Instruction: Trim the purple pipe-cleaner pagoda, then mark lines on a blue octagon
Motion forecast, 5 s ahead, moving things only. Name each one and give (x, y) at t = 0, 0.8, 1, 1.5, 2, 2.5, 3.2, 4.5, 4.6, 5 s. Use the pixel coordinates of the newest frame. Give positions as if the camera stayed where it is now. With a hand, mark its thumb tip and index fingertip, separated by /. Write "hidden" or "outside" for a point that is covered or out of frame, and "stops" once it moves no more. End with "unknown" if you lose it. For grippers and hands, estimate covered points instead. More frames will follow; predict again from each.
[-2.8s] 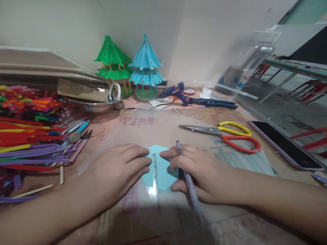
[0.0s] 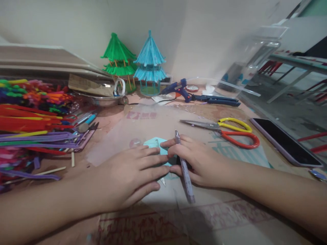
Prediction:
clear triangular ruler: (157, 161) (152, 158) (153, 157) (154, 156) (154, 154) (155, 156) stops
left hand: (158, 180)/(170, 171) (155, 162)/(155, 146) (156, 162)/(154, 150) (157, 159)/(155, 148) (154, 154)/(155, 146) (157, 160)/(158, 150) (157, 161)/(159, 151) (155, 159)/(159, 150) stops

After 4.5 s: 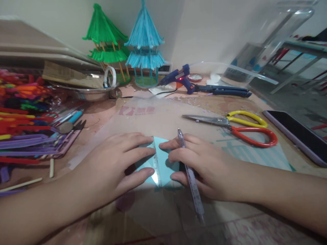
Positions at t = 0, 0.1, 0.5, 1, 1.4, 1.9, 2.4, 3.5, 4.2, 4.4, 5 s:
lavender pen: (190, 174) (190, 174) (190, 175) (189, 175) (189, 176) (190, 175) (190, 176) hidden (186, 116) stops

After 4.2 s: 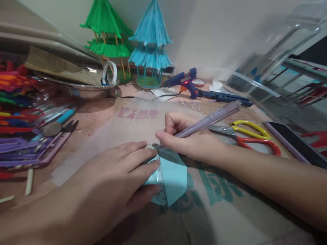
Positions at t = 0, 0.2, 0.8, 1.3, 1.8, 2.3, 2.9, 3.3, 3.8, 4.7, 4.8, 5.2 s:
lavender pen: (200, 125) (202, 124) (199, 123) (207, 122) (201, 124) (202, 123) (204, 122) (203, 122) (204, 123) (209, 123) stops

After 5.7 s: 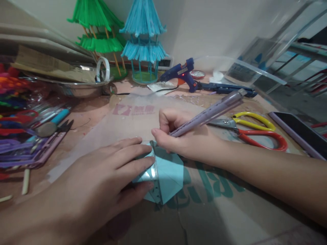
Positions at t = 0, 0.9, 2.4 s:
lavender pen: (201, 118) (202, 119) (195, 122)

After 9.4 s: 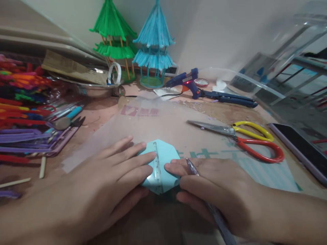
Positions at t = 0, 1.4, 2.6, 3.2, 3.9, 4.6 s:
lavender pen: (211, 204) (212, 210) (209, 205) outside (223, 232) (210, 203)
clear triangular ruler: (152, 170) (140, 191) hidden (139, 211) (143, 206) (149, 179)
light blue paper octagon: (159, 166) (157, 168) (156, 168) (153, 180) (153, 182) (156, 167)
left hand: (137, 181)/(156, 170) (143, 203)/(156, 165) (142, 175)/(153, 144) (138, 157)/(147, 148) (139, 185)/(144, 156) (138, 175)/(149, 166)
right hand: (181, 191)/(182, 194) (179, 192)/(181, 192) (178, 186)/(177, 184) outside (180, 209)/(178, 203) (177, 185)/(173, 181)

